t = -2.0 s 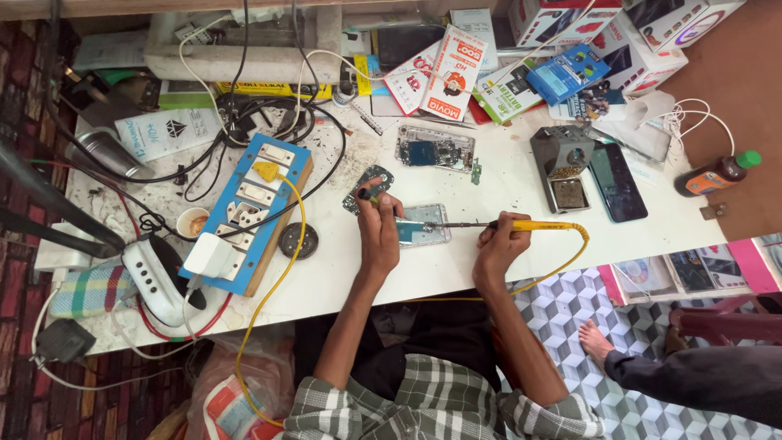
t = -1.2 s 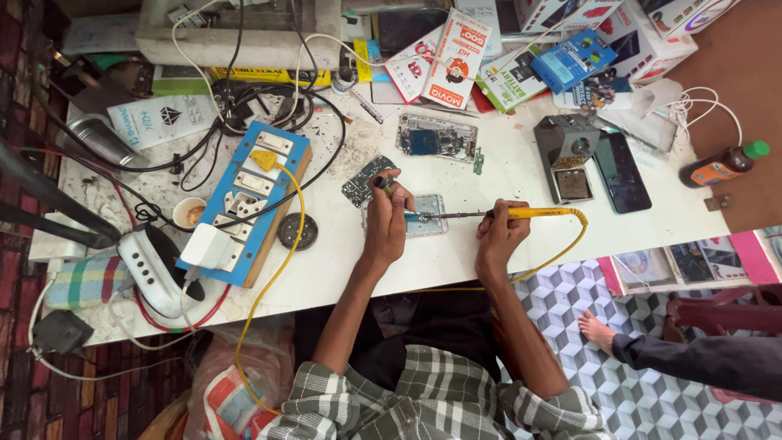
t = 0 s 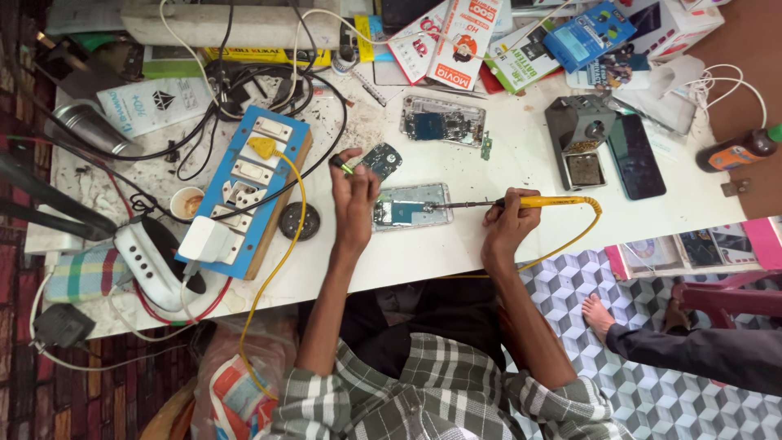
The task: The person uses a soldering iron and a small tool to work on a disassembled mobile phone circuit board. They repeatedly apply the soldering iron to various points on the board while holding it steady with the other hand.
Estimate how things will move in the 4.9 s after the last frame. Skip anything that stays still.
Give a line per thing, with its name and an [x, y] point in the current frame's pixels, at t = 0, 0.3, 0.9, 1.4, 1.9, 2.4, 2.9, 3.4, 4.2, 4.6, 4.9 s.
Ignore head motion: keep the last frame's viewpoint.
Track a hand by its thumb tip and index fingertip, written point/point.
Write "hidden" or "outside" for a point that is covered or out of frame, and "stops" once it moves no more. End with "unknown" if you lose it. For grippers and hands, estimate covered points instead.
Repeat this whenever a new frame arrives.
small green and black screwdriver: [348, 171] [386, 201] [391, 197] [396, 170] [390, 180] stops
left hand: [360, 162]/[365, 151] [397, 224]/[379, 186] [398, 210]/[383, 182] [405, 165]/[412, 151] [403, 173]/[402, 154] [399, 176]/[398, 162] [401, 178]/[398, 167] stops

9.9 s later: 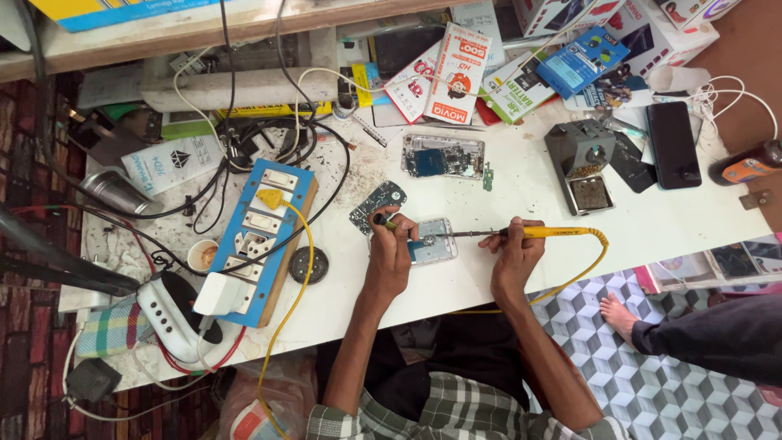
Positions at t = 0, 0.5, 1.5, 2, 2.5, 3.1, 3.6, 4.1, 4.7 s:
yellow soldering iron: [522, 232] [519, 230] [531, 230] [536, 228] [565, 225] [527, 236] [521, 231] stops
right hand: [518, 218]/[512, 227] [516, 218]/[511, 225] [525, 216]/[519, 225] [534, 217]/[528, 215] [584, 224]/[563, 223] [522, 224]/[514, 231] stops

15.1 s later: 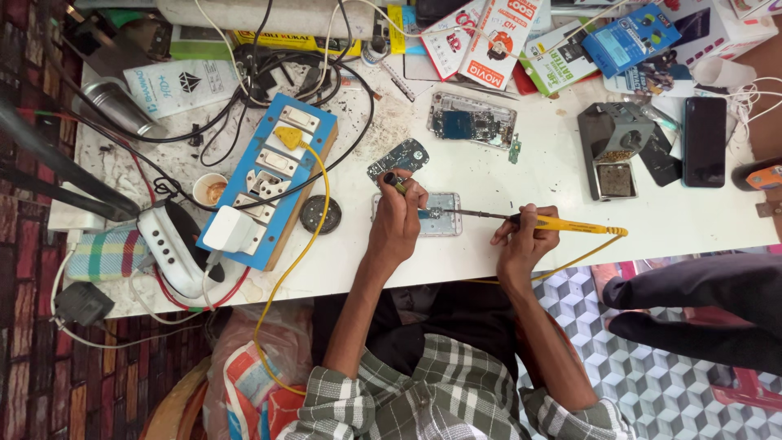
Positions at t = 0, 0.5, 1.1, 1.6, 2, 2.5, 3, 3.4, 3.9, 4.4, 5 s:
yellow soldering iron: [535, 221] [535, 223] [535, 222] [531, 224] [533, 219] [542, 208] [553, 218] [541, 216] [545, 220] [541, 220] [536, 221]
left hand: [414, 186]/[409, 178] [414, 186]/[409, 178] [414, 186]/[409, 179] [413, 187]/[408, 178] [419, 183]/[413, 175] [421, 189]/[414, 179] [421, 187]/[416, 176] [421, 189]/[396, 152] [422, 191]/[385, 153] stops
right hand: [531, 205]/[526, 217] [532, 206]/[527, 219] [532, 205]/[526, 218] [527, 207]/[523, 219] [531, 201]/[525, 219] [540, 198]/[533, 198] [550, 206]/[547, 217] [534, 207]/[542, 202] [545, 204]/[532, 216] [541, 203]/[526, 215] [536, 204]/[521, 216]

